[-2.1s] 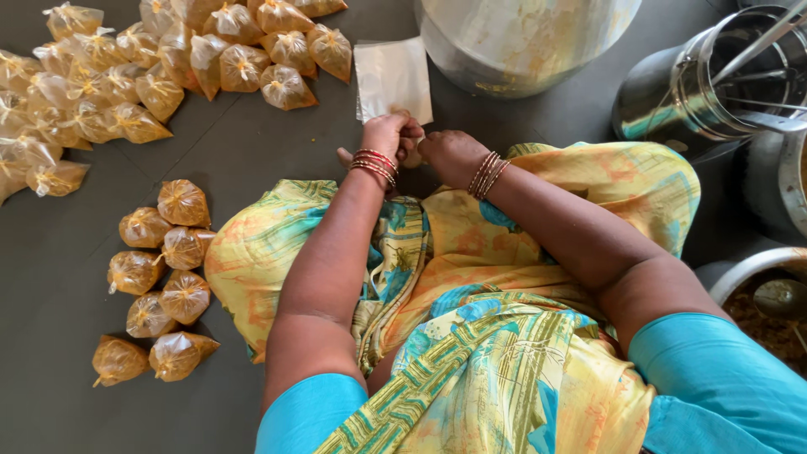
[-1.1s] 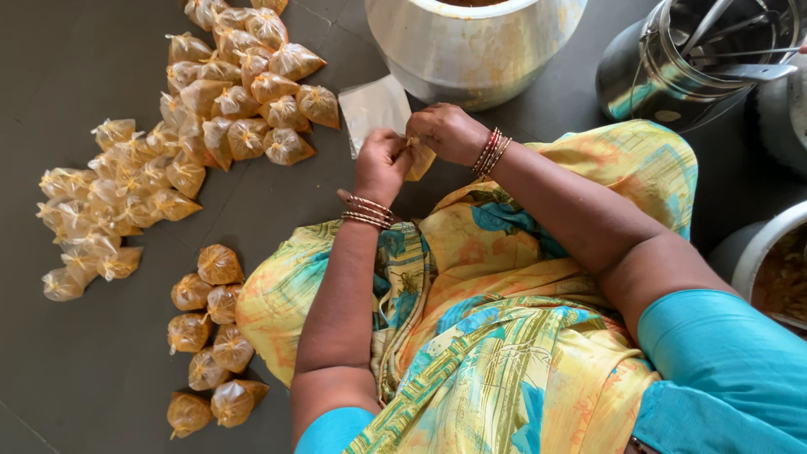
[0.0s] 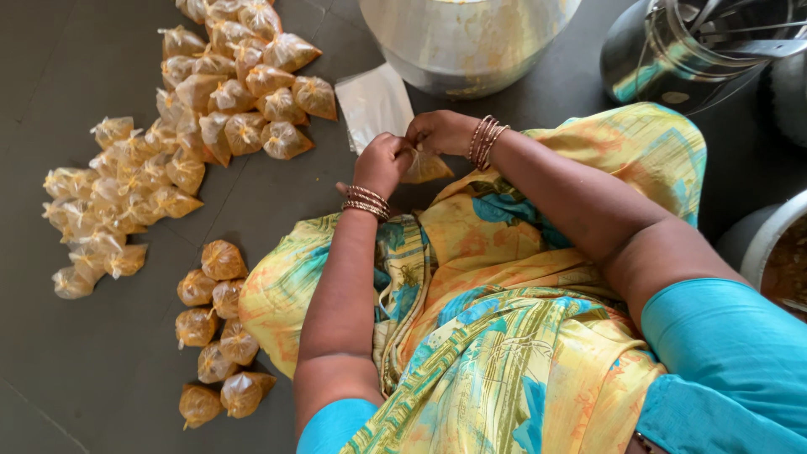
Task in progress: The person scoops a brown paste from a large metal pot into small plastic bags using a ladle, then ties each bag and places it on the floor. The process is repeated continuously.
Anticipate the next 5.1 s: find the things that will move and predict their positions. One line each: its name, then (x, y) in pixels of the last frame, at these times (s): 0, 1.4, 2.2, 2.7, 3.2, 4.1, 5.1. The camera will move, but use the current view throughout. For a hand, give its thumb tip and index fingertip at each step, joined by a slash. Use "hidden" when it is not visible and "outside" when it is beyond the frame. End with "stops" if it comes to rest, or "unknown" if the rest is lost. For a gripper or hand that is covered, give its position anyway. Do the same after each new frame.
small plastic bag of brown paste: (426, 165) (424, 163) (421, 164) (416, 176) (410, 187) (403, 181) (397, 175)
left hand: (410, 153)/(410, 147) (415, 142)/(413, 145) (407, 151)/(407, 148) (412, 156)/(413, 156) (397, 173)/(398, 177) (384, 160)/(391, 158) (384, 164)/(384, 161)
right hand: (422, 150)/(413, 146) (427, 154)/(425, 150) (435, 154)/(434, 153) (418, 179)/(432, 160) (412, 178)/(418, 177) (400, 174)/(391, 164) (395, 163)/(394, 159)

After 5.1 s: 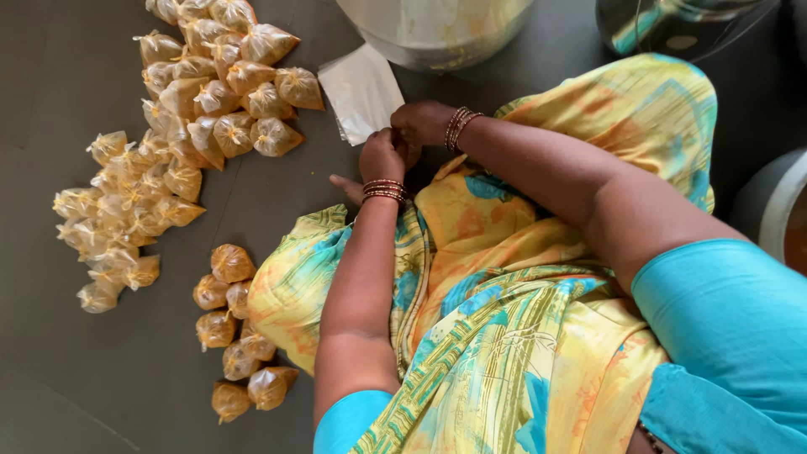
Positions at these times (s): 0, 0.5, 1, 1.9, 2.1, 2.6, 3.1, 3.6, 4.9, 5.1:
small plastic bag of brown paste: (409, 149) (399, 162) (395, 166) (384, 170) (386, 169) stops
left hand: (393, 140)/(393, 137) (391, 143)/(385, 155) (388, 151)/(384, 151) (375, 155)/(373, 154) (377, 159)/(378, 152) (378, 157)/(377, 153) (379, 152)/(379, 147) (380, 152)/(377, 144) (373, 148)/(361, 135) (375, 150)/(375, 143)
right hand: (405, 137)/(404, 132) (389, 144)/(384, 141) (391, 152)/(391, 146) (389, 171)/(395, 165) (385, 165)/(392, 165) (383, 152)/(387, 153) (385, 148)/(384, 148) (386, 147)/(385, 143) (386, 140)/(380, 134) (382, 148)/(376, 140)

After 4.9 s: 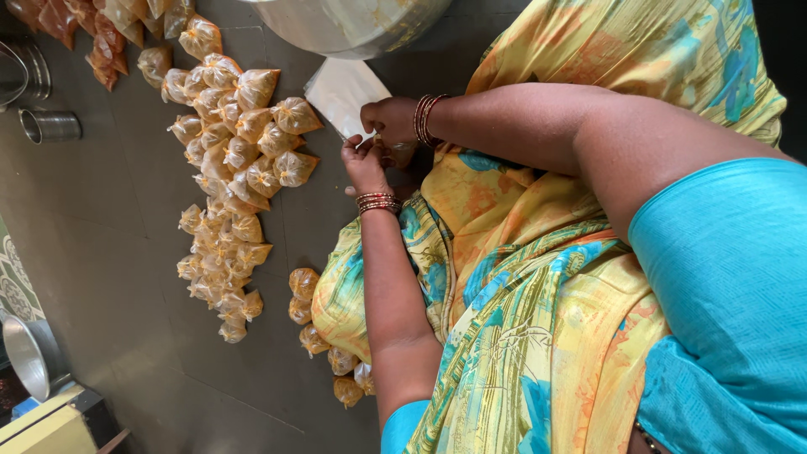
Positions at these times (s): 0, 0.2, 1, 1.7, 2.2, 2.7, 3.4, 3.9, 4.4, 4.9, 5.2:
small plastic bag of brown paste: (398, 153) (400, 153) (392, 146) (392, 143) (393, 142) (395, 150) (406, 136) (408, 137) (423, 143) (425, 138) (431, 133)
left hand: (377, 144)/(362, 137) (380, 144)/(378, 137) (381, 136)/(376, 134) (379, 124)/(386, 128) (379, 128)/(371, 141) (381, 121)/(387, 124) (391, 133)/(395, 125) (393, 126)/(395, 127) (393, 125)/(392, 129) (395, 129)/(393, 123) (394, 120)/(391, 114)
right hand: (380, 135)/(373, 131) (381, 144)/(375, 137) (396, 149)/(389, 129) (386, 154)/(392, 132) (391, 149)/(395, 127) (383, 151)/(384, 137) (385, 134)/(387, 125) (398, 148)/(385, 130) (394, 129)/(392, 122) (416, 141)/(402, 123) (407, 121)/(404, 116)

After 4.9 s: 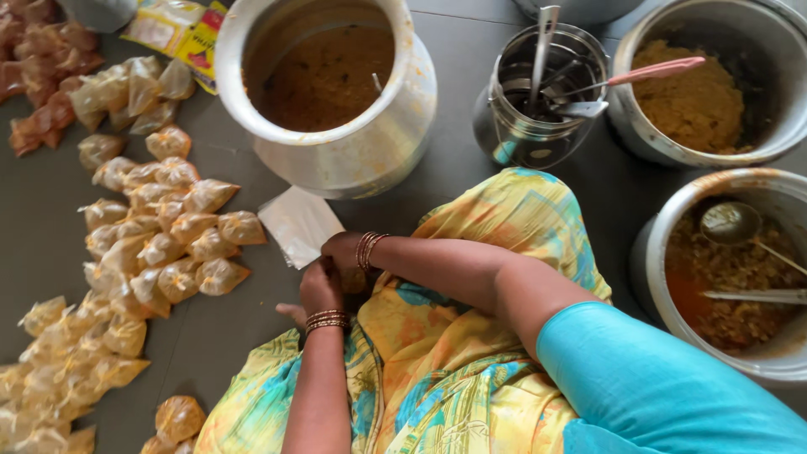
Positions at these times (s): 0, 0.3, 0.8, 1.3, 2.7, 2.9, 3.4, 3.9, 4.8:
small plastic bag of brown paste: (352, 277) (356, 276) (342, 261) (342, 259) (340, 255) (342, 253) (344, 249) (361, 235) (100, 450)
left hand: (330, 263)/(328, 258) (331, 256)/(326, 250) (338, 244)/(330, 248) (338, 246)/(339, 241) (341, 245)/(341, 245) (339, 238)/(340, 240) (336, 237)/(338, 238) (359, 225)/(357, 226) (101, 424)/(109, 420)
right hand: (342, 278)/(331, 261) (337, 260)/(334, 255) (343, 262)/(347, 254) (344, 245)/(344, 240) (350, 252)/(355, 244) (348, 262)/(354, 247) (352, 244)/(352, 234) (379, 191)/(382, 182) (364, 170)/(363, 164)

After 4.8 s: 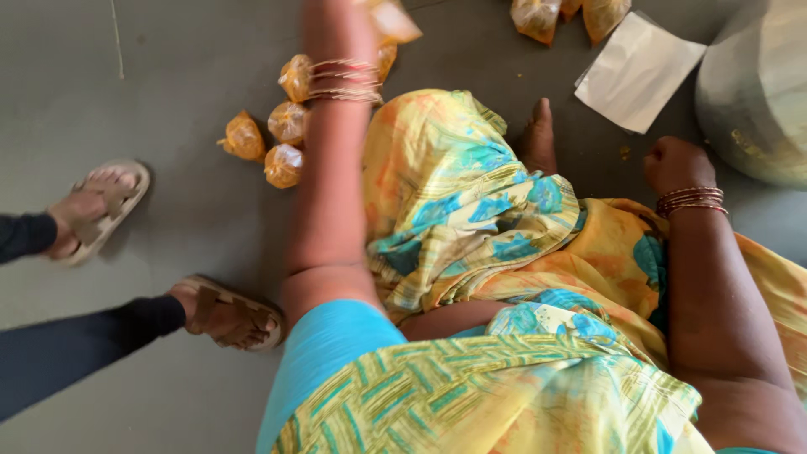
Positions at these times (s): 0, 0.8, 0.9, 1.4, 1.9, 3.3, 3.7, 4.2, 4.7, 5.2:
small plastic bag of brown paste: (391, 21) (368, 74) (365, 81) (351, 115) stops
empty clear plastic bag: (639, 72) (639, 72) (639, 72) (612, 106) (607, 152) (614, 160) (611, 157) (618, 158) (605, 157) (597, 142)
left hand: (347, 6)/(348, 12) (231, 69)/(209, 57) (262, 38)/(233, 12) (578, 117)/(586, 65) (579, 128)/(579, 104) (585, 139)/(584, 125) (594, 124)/(602, 115) (578, 124)/(592, 117) (561, 128)/(564, 117) (569, 96)/(569, 99)
right hand: (650, 158)/(652, 154) (589, 165)/(594, 139) (583, 164)/(587, 136) (614, 127)/(616, 120) (629, 133)/(630, 128) (630, 128)/(642, 118) (606, 147)/(635, 123) (649, 141)/(659, 125) (641, 143)/(644, 138) (586, 166)/(586, 149)

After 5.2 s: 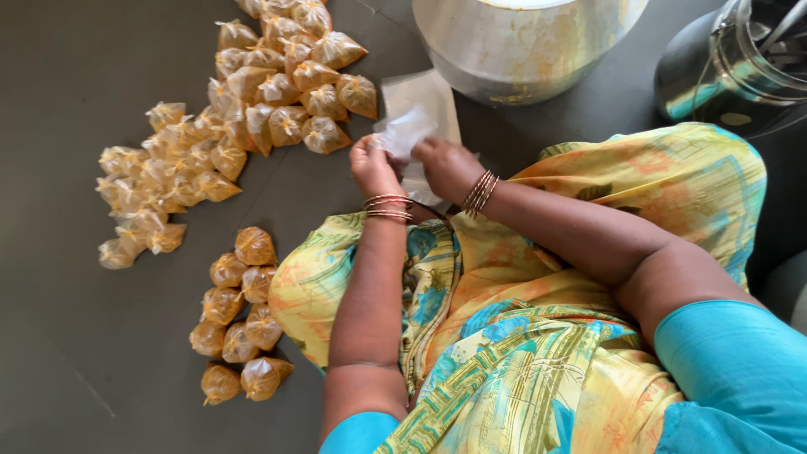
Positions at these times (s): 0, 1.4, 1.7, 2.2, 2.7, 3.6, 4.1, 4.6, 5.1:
empty clear plastic bag: (411, 151) (418, 163) (415, 155) (417, 145) (420, 147) (422, 164) (430, 161) (431, 153) (434, 165)
left hand: (372, 133)/(374, 134) (392, 147)/(383, 133) (371, 137)/(363, 133) (390, 143)/(393, 140) (399, 157)/(388, 124) (401, 178)/(390, 145) (406, 161)/(407, 131) (406, 162)/(409, 140) (420, 170)/(414, 140)
right hand: (428, 167)/(415, 157) (442, 139)/(422, 113) (439, 137)/(427, 115) (429, 127)/(428, 116) (441, 125)/(422, 95) (470, 166)/(441, 129) (451, 134)/(429, 129) (446, 142)/(431, 134) outside

